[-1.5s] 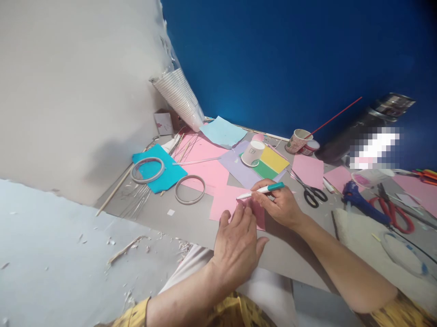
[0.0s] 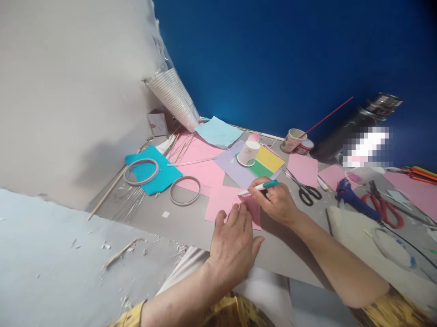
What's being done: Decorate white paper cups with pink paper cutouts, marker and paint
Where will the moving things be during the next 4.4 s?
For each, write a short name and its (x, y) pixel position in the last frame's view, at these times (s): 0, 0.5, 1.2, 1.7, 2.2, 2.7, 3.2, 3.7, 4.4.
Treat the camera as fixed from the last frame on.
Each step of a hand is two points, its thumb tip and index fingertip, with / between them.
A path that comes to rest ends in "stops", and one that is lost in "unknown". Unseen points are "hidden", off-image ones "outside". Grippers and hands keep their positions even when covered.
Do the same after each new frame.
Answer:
white marker with teal cap: (259, 188) (267, 184) (272, 185) (273, 192) (287, 200) (258, 209) (253, 210) (253, 209) (263, 221)
round pink paper template: (244, 203) (244, 201) (245, 201) (251, 207) (246, 208) (241, 209) (237, 205) stops
left hand: (261, 234)/(251, 211) (260, 234)/(251, 208) (252, 228)/(251, 211) (234, 215)/(242, 219) (237, 201)/(245, 208) (238, 199)/(244, 208) (237, 197)/(243, 207) (236, 199)/(240, 208) (234, 200)/(239, 209)
right hand: (252, 188)/(252, 192) (259, 183)/(260, 189) (264, 185)/(268, 194) (263, 196)/(268, 206) (275, 201)/(276, 208) (248, 210)/(245, 208) (245, 210)/(243, 209) (242, 208)/(241, 210) (255, 221)/(251, 223)

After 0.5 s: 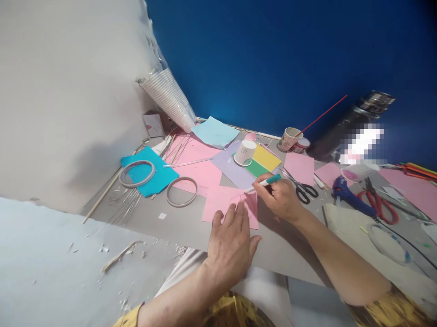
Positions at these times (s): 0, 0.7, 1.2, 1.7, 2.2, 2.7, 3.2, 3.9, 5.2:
white marker with teal cap: (264, 183) (268, 184) (269, 192) (283, 199) (254, 209) (250, 210) (249, 208) (260, 220) (283, 203)
round pink paper template: (241, 201) (242, 201) (248, 206) (243, 208) (238, 209) (234, 205) (232, 207) (235, 206) (247, 205)
left hand: (257, 233)/(248, 208) (249, 228)/(248, 210) (231, 215)/(239, 219) (234, 201)/(242, 207) (235, 199)/(241, 208) (234, 197)/(241, 207) (233, 199)/(237, 208) (230, 200)/(236, 209) (236, 212)/(231, 218)
right hand: (256, 183)/(257, 189) (260, 185)/(264, 193) (260, 195)/(265, 205) (271, 200)/(272, 207) (245, 210)/(242, 207) (242, 210)/(240, 209) (239, 208)/(238, 210) (251, 220)/(248, 222) (274, 202)/(275, 210)

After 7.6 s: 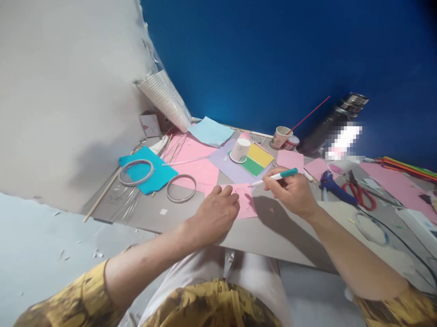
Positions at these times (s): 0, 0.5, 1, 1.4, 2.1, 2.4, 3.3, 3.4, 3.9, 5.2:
white marker with teal cap: (274, 177) (249, 176) (247, 177) (247, 179) (246, 178) (262, 170) (273, 185) (268, 188) (270, 183) (282, 182)
pink paper sheet: (241, 200) (241, 200) (241, 200) (241, 200) (241, 200) (241, 200) (241, 200) (241, 200) (241, 200) (258, 148)
round pink paper template: (243, 197) (241, 199) (240, 200) (240, 200) (239, 200) (239, 199) (237, 199) (236, 196) (212, 173) hidden
left hand: (233, 212)/(230, 214) (255, 238)/(239, 209) (254, 239)/(239, 207) (253, 240)/(239, 206) (250, 239)/(238, 206) (248, 228)/(239, 206) (237, 192)/(232, 190) (236, 195)/(232, 194) (216, 180)/(214, 174) (259, 157)/(251, 168)
right hand: (266, 179)/(266, 187) (246, 180)/(247, 186) (245, 183)/(244, 187) (245, 182)/(245, 187) (245, 182)/(244, 187) (258, 173)/(257, 177) (263, 187)/(257, 184) (258, 189)/(253, 186) (272, 194)/(265, 180) (301, 178)/(299, 181)

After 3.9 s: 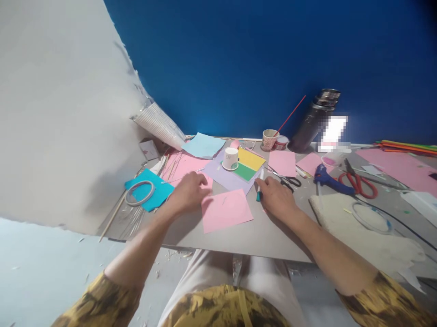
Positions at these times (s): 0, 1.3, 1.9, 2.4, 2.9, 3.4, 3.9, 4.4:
pink paper sheet: (227, 210) (238, 158) (225, 150) (222, 148) (227, 152) stops
round pink paper template: (207, 183) hidden (195, 179) stops
black-handled scissors: (285, 180) (283, 178) (283, 168) (268, 161) (259, 169) stops
left hand: (209, 190)/(207, 185) (241, 164)/(237, 175) (230, 157)/(230, 162) (228, 151)/(229, 156) (235, 157)/(234, 163) (234, 157)/(235, 165) (234, 158)/(234, 167) (231, 156)/(231, 167)
right hand: (267, 195)/(259, 183) (292, 176)/(291, 179) (291, 163)/(280, 173) (266, 164)/(259, 167) (255, 169)/(253, 182) (253, 173)/(253, 184) (254, 171)/(256, 185) (254, 173)/(258, 187)

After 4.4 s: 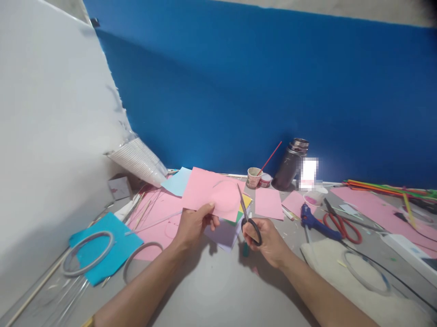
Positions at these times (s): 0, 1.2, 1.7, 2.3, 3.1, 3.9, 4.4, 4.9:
pink paper sheet: (213, 193) (212, 194) (214, 197) (211, 195) (214, 200) (214, 199) (216, 202) (218, 208)
black-handled scissors: (247, 219) (246, 221) (247, 221) (245, 224) (244, 227) (244, 229) stops
left hand: (216, 203)/(217, 215) (212, 202)/(209, 218) (211, 205)/(207, 218) (208, 199)/(207, 204) (211, 201)/(213, 204) (211, 197)/(209, 205) (212, 201)/(212, 206) (215, 207)/(213, 215)
right hand: (242, 224)/(247, 240) (240, 229)/(248, 246) (240, 230)/(247, 245) (238, 235)/(248, 247) (239, 238)/(248, 251) (238, 244)/(248, 253) (238, 244)/(251, 255) (238, 246)/(248, 257)

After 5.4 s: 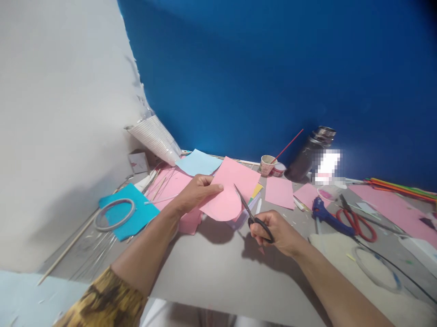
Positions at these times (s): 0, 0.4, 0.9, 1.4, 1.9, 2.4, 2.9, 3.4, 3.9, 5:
pink paper sheet: (231, 189) (243, 177) (239, 179) (240, 180) (239, 180) (240, 184) (237, 185) (236, 187) (234, 188) (229, 190)
black-handled scissors: (251, 216) (256, 205) (252, 206) (252, 207) (253, 208) (253, 208) (253, 208) (253, 210) stops
left hand: (226, 187)/(222, 193) (219, 174)/(233, 178) (236, 189)/(235, 194) (235, 188)/(235, 185) (234, 187)/(234, 186) (236, 190)/(233, 193) (232, 189)/(231, 191) (229, 187)/(229, 189) (229, 188)/(227, 192) (228, 190)/(227, 192)
right hand: (246, 228)/(257, 238) (249, 212)/(256, 225) (248, 213)/(250, 227) (246, 214)/(252, 229) (248, 214)/(253, 229) (248, 215)/(254, 229) (246, 216)/(250, 229) (246, 218)/(253, 230) (247, 219)/(253, 232) (245, 221)/(249, 233)

